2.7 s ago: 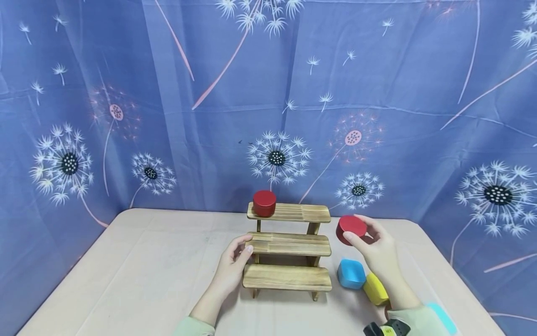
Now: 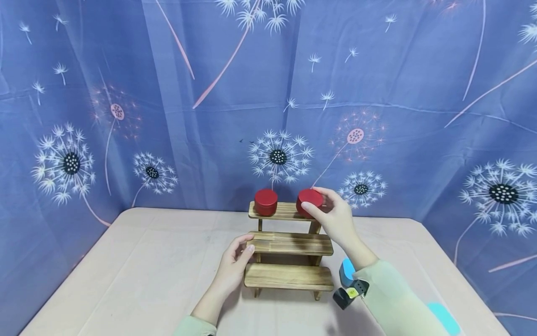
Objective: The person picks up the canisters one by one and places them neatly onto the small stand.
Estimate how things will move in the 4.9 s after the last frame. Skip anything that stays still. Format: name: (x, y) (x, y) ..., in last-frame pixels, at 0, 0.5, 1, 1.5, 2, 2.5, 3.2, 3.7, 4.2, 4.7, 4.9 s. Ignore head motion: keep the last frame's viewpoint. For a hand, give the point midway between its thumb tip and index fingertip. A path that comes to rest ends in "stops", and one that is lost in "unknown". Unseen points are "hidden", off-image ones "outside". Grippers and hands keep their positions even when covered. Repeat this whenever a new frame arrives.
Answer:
round red canister: (310, 203) (302, 201) (299, 202) (297, 202) stops
right hand: (310, 196) (302, 193) (300, 194) (297, 196) (296, 198) (299, 202) (298, 200) (299, 200) (308, 198) (316, 205) (320, 208)

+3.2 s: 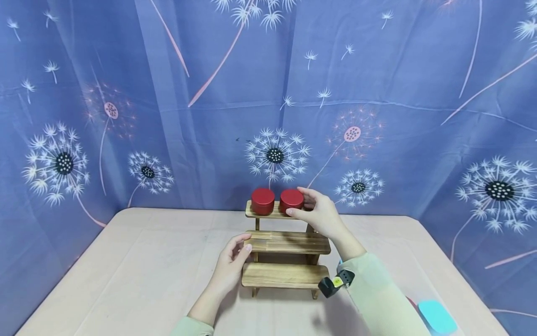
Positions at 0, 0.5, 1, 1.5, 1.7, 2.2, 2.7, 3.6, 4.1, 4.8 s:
right hand: (295, 198) (296, 199) (305, 197) (313, 204) (317, 207) (324, 213) (332, 220) (352, 236) (363, 241) (379, 257)

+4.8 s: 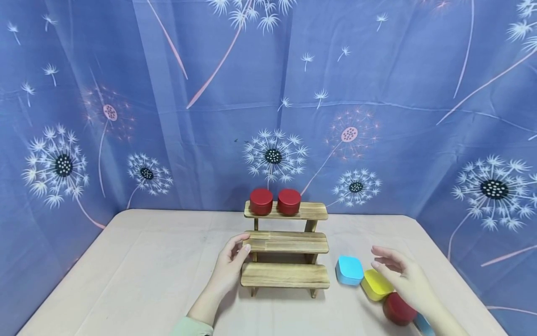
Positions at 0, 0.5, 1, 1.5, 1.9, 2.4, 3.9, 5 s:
round red canister: (399, 310) (399, 310) (399, 310) (398, 307) (399, 307) (399, 308) (406, 296) (390, 275)
right hand: (376, 256) (377, 267) (386, 286) (395, 297) (398, 304) (397, 307) (405, 294) (388, 271)

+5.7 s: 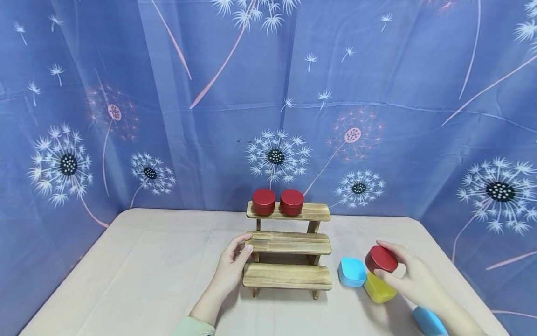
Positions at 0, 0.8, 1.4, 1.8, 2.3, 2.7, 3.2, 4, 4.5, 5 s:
round red canister: (381, 260) (369, 250) (363, 243) (356, 237) (347, 228) (341, 220) (334, 215) (324, 208) (321, 207) (318, 204)
right hand: (379, 256) (368, 248) (362, 239) (355, 233) (347, 223) (342, 215) (335, 210) (326, 203) (323, 202) (321, 199)

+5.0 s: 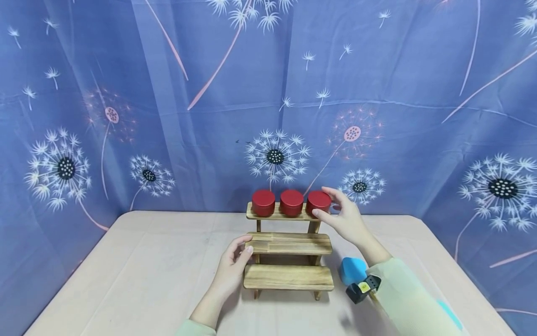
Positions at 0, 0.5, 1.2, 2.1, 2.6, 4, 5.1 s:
right hand: (321, 199) (325, 203) (332, 212) (341, 233) (345, 245) (358, 257) (354, 266)

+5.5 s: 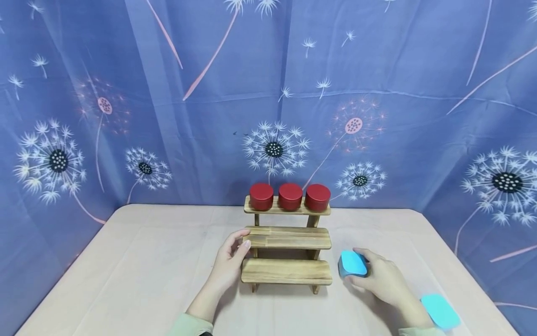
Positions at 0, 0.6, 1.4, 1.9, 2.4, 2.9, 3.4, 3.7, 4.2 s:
square blue canister: (352, 265) (353, 264) (354, 262) (353, 259) (353, 257) (351, 258) (350, 254) stops
right hand: (353, 261) (353, 259) (354, 256) (353, 253) (354, 253) (351, 253) (351, 251) stops

